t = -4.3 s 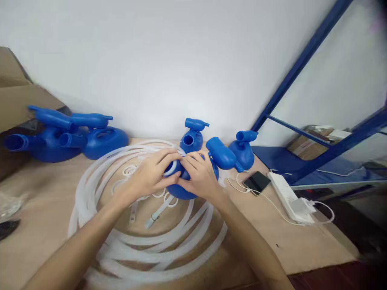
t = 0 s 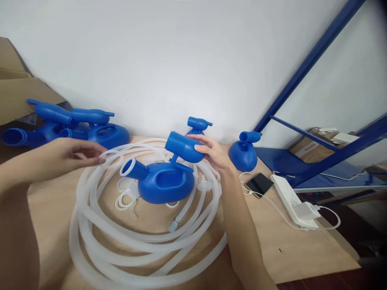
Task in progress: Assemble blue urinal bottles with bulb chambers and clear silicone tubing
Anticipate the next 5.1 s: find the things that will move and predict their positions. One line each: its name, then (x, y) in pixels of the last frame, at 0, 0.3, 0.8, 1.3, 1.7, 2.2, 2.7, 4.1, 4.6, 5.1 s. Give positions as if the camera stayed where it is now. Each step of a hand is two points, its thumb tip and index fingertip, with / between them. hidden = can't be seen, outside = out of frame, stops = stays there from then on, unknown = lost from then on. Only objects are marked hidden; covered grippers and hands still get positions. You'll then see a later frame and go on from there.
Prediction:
blue urinal bottle with handle: (166, 183) (166, 183) (166, 183) (166, 183) (166, 183) (163, 182) (164, 183) (173, 192) (173, 192) (169, 185)
blue bulb chamber: (184, 147) hidden hidden hidden hidden (176, 159) (171, 159) stops
clear tubing with connector cap: (148, 239) (148, 239) (148, 239) (148, 239) (148, 239) (148, 239) (145, 244) (142, 262) (74, 271) (73, 258)
white sealing ring: (128, 167) (128, 167) (128, 167) (128, 167) (130, 162) (132, 158) (134, 159) (128, 167) (132, 167) (134, 167)
white sealing ring: (103, 158) (152, 145) (156, 154) (157, 158) (161, 145) (166, 157) hidden hidden hidden hidden
left hand: (109, 158)/(104, 152) (150, 153)/(148, 152) (161, 169)/(159, 139) (164, 177)/(167, 144) (162, 172)/(160, 137) (149, 169)/(148, 154) (150, 169)/(150, 155) (162, 214)/(180, 163) (151, 169)/(157, 151) unknown
right hand: (192, 146)/(186, 137) (185, 152)/(178, 139) (185, 153)/(175, 144) (186, 145)/(174, 149) (183, 152)/(181, 138) (187, 162)/(182, 153) (204, 182)/(205, 183) (183, 159)/(184, 150) (160, 164)/(160, 147) (172, 182)/(169, 163)

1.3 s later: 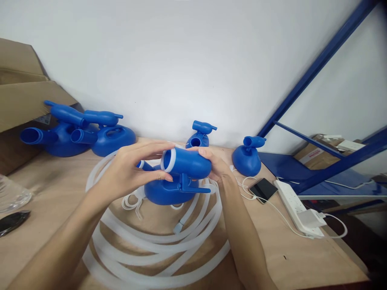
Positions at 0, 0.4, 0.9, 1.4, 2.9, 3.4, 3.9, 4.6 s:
blue urinal bottle with handle: (171, 189) (171, 189) (169, 184) (170, 184) (184, 193) (184, 193) (175, 187) (180, 179)
clear tubing with connector cap: (153, 239) (153, 239) (153, 239) (153, 242) (158, 255) (93, 263) (92, 252) (89, 238)
white sealing ring: (169, 160) (169, 148) (172, 159) hidden hidden hidden hidden hidden
left hand: (175, 179)/(178, 148) (171, 174)/(168, 140) (156, 171)/(155, 156) (157, 170)/(156, 157) (174, 214)/(191, 166) (161, 171)/(166, 153) unknown
right hand: (195, 149)/(182, 152) (191, 155)/(189, 142) (192, 165)/(188, 156) (209, 186)/(210, 187) (192, 162)/(192, 154) (170, 166)/(169, 150) (178, 184)/(175, 165) (187, 169)/(182, 160)

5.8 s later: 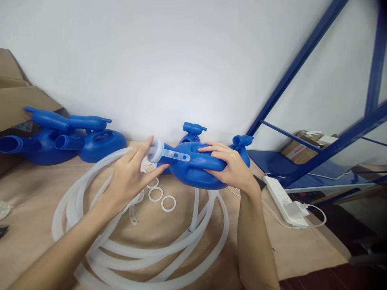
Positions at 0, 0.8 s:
blue urinal bottle with handle: (198, 166) (197, 182)
clear tubing with connector cap: (60, 213) (66, 206)
left hand: (164, 163)/(154, 138) (169, 170)/(162, 154)
right hand: (203, 165)/(202, 167) (194, 173)/(190, 169)

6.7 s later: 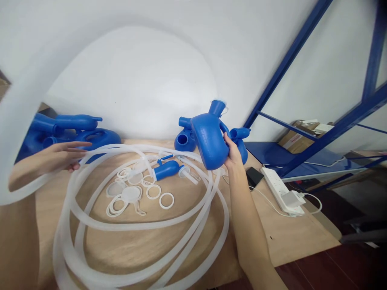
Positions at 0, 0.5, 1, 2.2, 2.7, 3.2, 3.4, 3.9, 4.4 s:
blue urinal bottle with handle: (210, 140) (198, 150) (185, 178) (182, 194) stops
blue bulb chamber: (167, 169) (167, 169) (167, 169) (167, 169) (167, 169) (167, 169) (167, 169) (152, 152) (144, 148)
clear tubing with connector cap: hidden (115, 229) (96, 217) (130, 95) (148, 86) (149, 124) (123, 123) (91, 221) (87, 233)
white sealing ring: (154, 174) (154, 174) (154, 174) (154, 174) (154, 174) (154, 174) (148, 170) (127, 155) (116, 152)
right hand: (224, 131)/(219, 138) (207, 138)/(206, 140) (188, 165)/(183, 161) (177, 152)/(177, 151) (198, 140)/(198, 150) (183, 147)/(181, 150) (186, 139)/(184, 151) (196, 134)/(196, 140) (190, 140)/(188, 140)

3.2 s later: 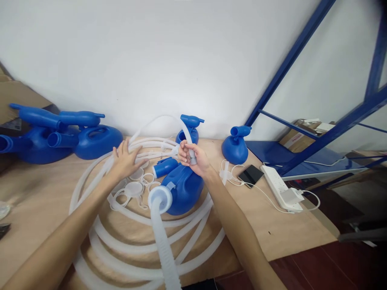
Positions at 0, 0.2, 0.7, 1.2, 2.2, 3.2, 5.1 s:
blue bulb chamber: (166, 167) (166, 167) (154, 148) (147, 144) (151, 150) (140, 145) (150, 155)
clear tubing with connector cap: (151, 121) (126, 119) (97, 213) (93, 223) (98, 228) (95, 227) (76, 253)
white sealing ring: (154, 172) (149, 167) (130, 150) (120, 147) (120, 165) (108, 152) (118, 151)
left hand: (146, 157)/(141, 145) (162, 174)/(161, 158) (146, 159)/(147, 140) (142, 155)/(139, 134) (154, 163)/(140, 142) (144, 153)/(130, 135) (146, 144)/(146, 138)
right hand: (184, 143)/(183, 146) (187, 136)/(185, 148) (197, 130)/(197, 137) (191, 137)/(190, 137) (198, 136)/(191, 141) (190, 137)/(185, 154) (176, 157)/(178, 156)

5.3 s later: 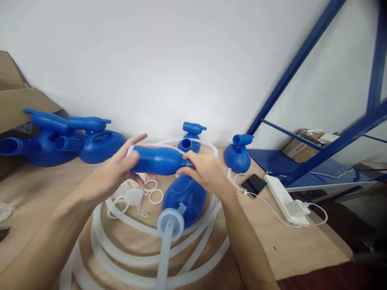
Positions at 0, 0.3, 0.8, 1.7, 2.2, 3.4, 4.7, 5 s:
blue bulb chamber: (158, 160) (192, 149) (190, 152) (186, 155) (186, 155) (159, 166) (176, 140) (175, 140)
clear tubing with connector cap: (76, 262) (83, 209) (89, 197) (84, 196) (86, 199) (81, 210) (77, 217) (78, 216)
white sealing ring: (130, 155) (174, 146) (171, 149) (167, 153) (167, 154) (134, 163) (159, 127) (158, 127)
white sealing ring: (151, 185) (153, 173) (157, 149) (146, 182) (160, 186) stops
translucent cap with strap: (142, 177) (142, 177) (142, 177) (144, 172) (144, 171) (130, 164) (157, 126) (155, 126)
left hand: (135, 140)/(149, 133) (151, 192)/(161, 183) (161, 158)/(160, 143) (150, 176)/(152, 172) (146, 176)/(147, 165) (156, 167)/(153, 146) (158, 150)/(158, 150) (157, 146)/(154, 146)
right hand: (175, 167)/(183, 162) (210, 147)/(208, 154) (209, 147)/(210, 158) (203, 152)/(206, 158) (203, 152)/(208, 160) (184, 153)/(190, 170) (198, 142)/(202, 160) (197, 142)/(201, 161)

